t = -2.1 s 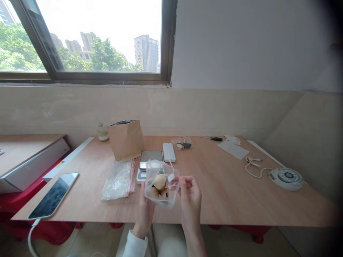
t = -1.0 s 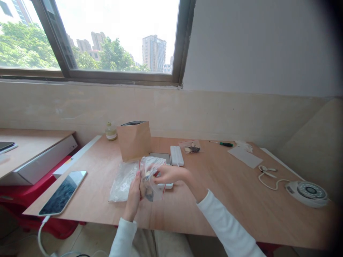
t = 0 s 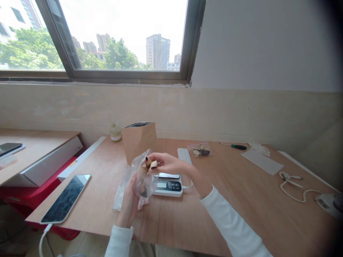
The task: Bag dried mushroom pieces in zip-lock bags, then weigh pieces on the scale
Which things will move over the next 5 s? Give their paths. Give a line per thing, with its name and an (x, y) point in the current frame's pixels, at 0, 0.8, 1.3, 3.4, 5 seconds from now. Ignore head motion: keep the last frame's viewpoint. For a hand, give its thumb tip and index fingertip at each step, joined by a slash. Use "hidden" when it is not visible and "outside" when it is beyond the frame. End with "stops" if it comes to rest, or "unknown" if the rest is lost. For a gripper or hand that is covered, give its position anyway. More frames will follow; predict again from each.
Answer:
clear zip-lock bag: (144, 176) (141, 178) (141, 179) (140, 181) (151, 181)
tan and brown dried mushroom pieces: (152, 164) (138, 123) (137, 126) hidden hidden
small dark dried mushroom pieces: (143, 190) (141, 193) (141, 193) (140, 180) hidden
left hand: (137, 173)/(144, 168) (137, 182)/(142, 182) (136, 183)/(142, 180) (134, 181)/(138, 175) (144, 176)/(142, 184)
right hand: (151, 173)/(146, 167) (140, 125)/(134, 123) (136, 131)/(136, 128) (144, 187)/(143, 185) (161, 160)/(156, 162)

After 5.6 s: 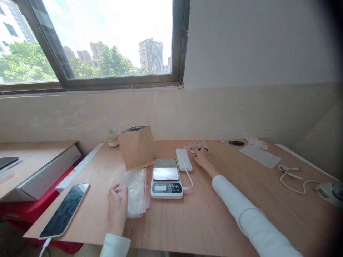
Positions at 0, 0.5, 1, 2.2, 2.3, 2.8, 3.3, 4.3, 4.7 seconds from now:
clear zip-lock bag: (197, 148) (197, 149) (198, 147) (172, 182) (171, 184) (168, 188) (180, 194) (138, 176) (135, 179)
pale dried mushroom pieces: (195, 152) (196, 152) hidden (172, 187) (171, 187) (170, 190) (179, 205) (138, 174) (137, 174)
dark brown dried mushroom pieces: hidden hidden hidden hidden hidden hidden (175, 190) (138, 185) hidden
left hand: (125, 186)/(119, 185) (137, 187)/(137, 180) (123, 195)/(127, 189) (185, 209)/(183, 207) (186, 211)/(184, 206) (176, 203)/(177, 214) (148, 200)/(157, 196) (131, 178)/(140, 180) unknown
right hand: (195, 154)/(193, 150) (202, 148)/(200, 149) (199, 155)/(196, 151) (180, 196)/(177, 196) (181, 196)/(176, 198) (179, 201)/(175, 204) (202, 179)/(196, 180) (138, 179)/(141, 173) (140, 180)/(144, 180)

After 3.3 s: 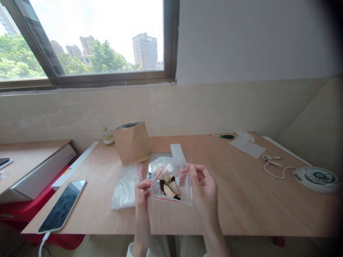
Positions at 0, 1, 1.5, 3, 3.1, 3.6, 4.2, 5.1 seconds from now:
clear zip-lock bag: (170, 182) (131, 169) (128, 172) (126, 176) stops
pale dried mushroom pieces: (169, 190) (133, 167) (132, 168) (126, 118) (124, 123) (129, 123) hidden hidden
dark brown dried mushroom pieces: (168, 181) (134, 179) hidden (129, 183) stops
left hand: (142, 190)/(151, 187) (127, 172)/(135, 175) unknown
right hand: (191, 168)/(186, 170) (133, 172)/(136, 167) (135, 174)/(139, 174) (125, 121)/(125, 117) (125, 125)/(123, 122) (128, 127)/(127, 124) (122, 128)/(127, 127) (128, 184)/(132, 181)

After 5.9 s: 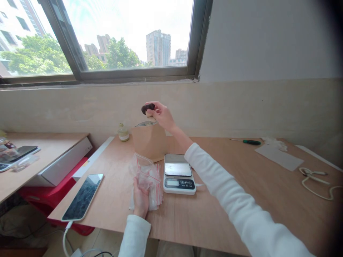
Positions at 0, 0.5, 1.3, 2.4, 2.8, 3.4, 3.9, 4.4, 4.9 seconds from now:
clear zip-lock bag: (145, 173) (144, 173) (148, 175) (159, 194) (171, 203) (142, 187) (141, 187) (139, 188) (139, 188)
dark brown dried mushroom pieces: (148, 110) (147, 122) hidden hidden hidden hidden hidden hidden hidden
left hand: (137, 177)/(141, 169) (137, 177)/(141, 169) (140, 176)/(147, 171) (152, 171)/(155, 173) (161, 177)/(159, 184) (132, 165)/(131, 165) (155, 178)/(155, 169) (152, 170)/(148, 171) (155, 160)/(151, 157)
right hand: (148, 111)/(146, 106) (147, 126)/(144, 124) (147, 125)/(147, 129) (166, 163)/(163, 171) (172, 169)/(169, 175) (185, 182)/(179, 179) (198, 188)/(192, 184) (199, 188)/(195, 184) (201, 188)/(196, 184)

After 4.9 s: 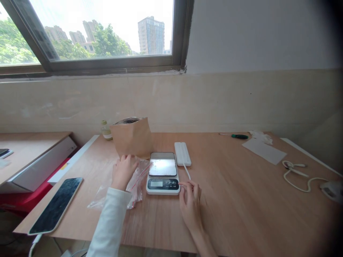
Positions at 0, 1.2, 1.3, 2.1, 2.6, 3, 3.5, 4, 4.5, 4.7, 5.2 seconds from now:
tan dried mushroom slices: hidden hidden hidden hidden hidden hidden hidden (124, 110) (161, 158) (154, 166) (154, 166)
left hand: (136, 162)/(133, 159) (122, 114)/(122, 105) (128, 108)/(130, 103) (129, 121)/(126, 120) (125, 120)/(126, 125) (126, 124)/(127, 127) (125, 127)/(129, 127) (127, 111)/(124, 108) (158, 161)/(158, 159) (152, 156)/(153, 153) (112, 120)/(115, 119)
right hand: (183, 189)/(178, 186) (179, 190)/(173, 183) (177, 191)/(172, 183) (177, 191)/(173, 181) (177, 190)/(174, 181) (175, 191)/(175, 180) (176, 190)/(176, 180) (177, 189)/(178, 180) (177, 189)/(178, 180) (178, 190)/(178, 181) (178, 190)/(176, 183)

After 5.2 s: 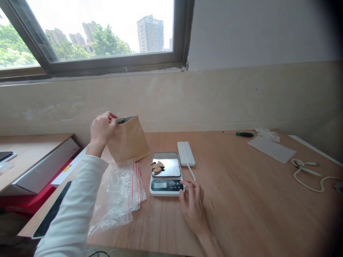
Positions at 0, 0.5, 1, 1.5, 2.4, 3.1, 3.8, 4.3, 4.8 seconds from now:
curved brown dried mushroom piece: hidden hidden hidden hidden (167, 150) (164, 158) stops
left hand: (114, 120)/(117, 119) (125, 126)/(127, 127) unknown
right hand: (182, 192)/(181, 184) (185, 191)/(183, 184) (185, 190)/(183, 184) (187, 191)/(184, 184) (200, 192)/(198, 187) stops

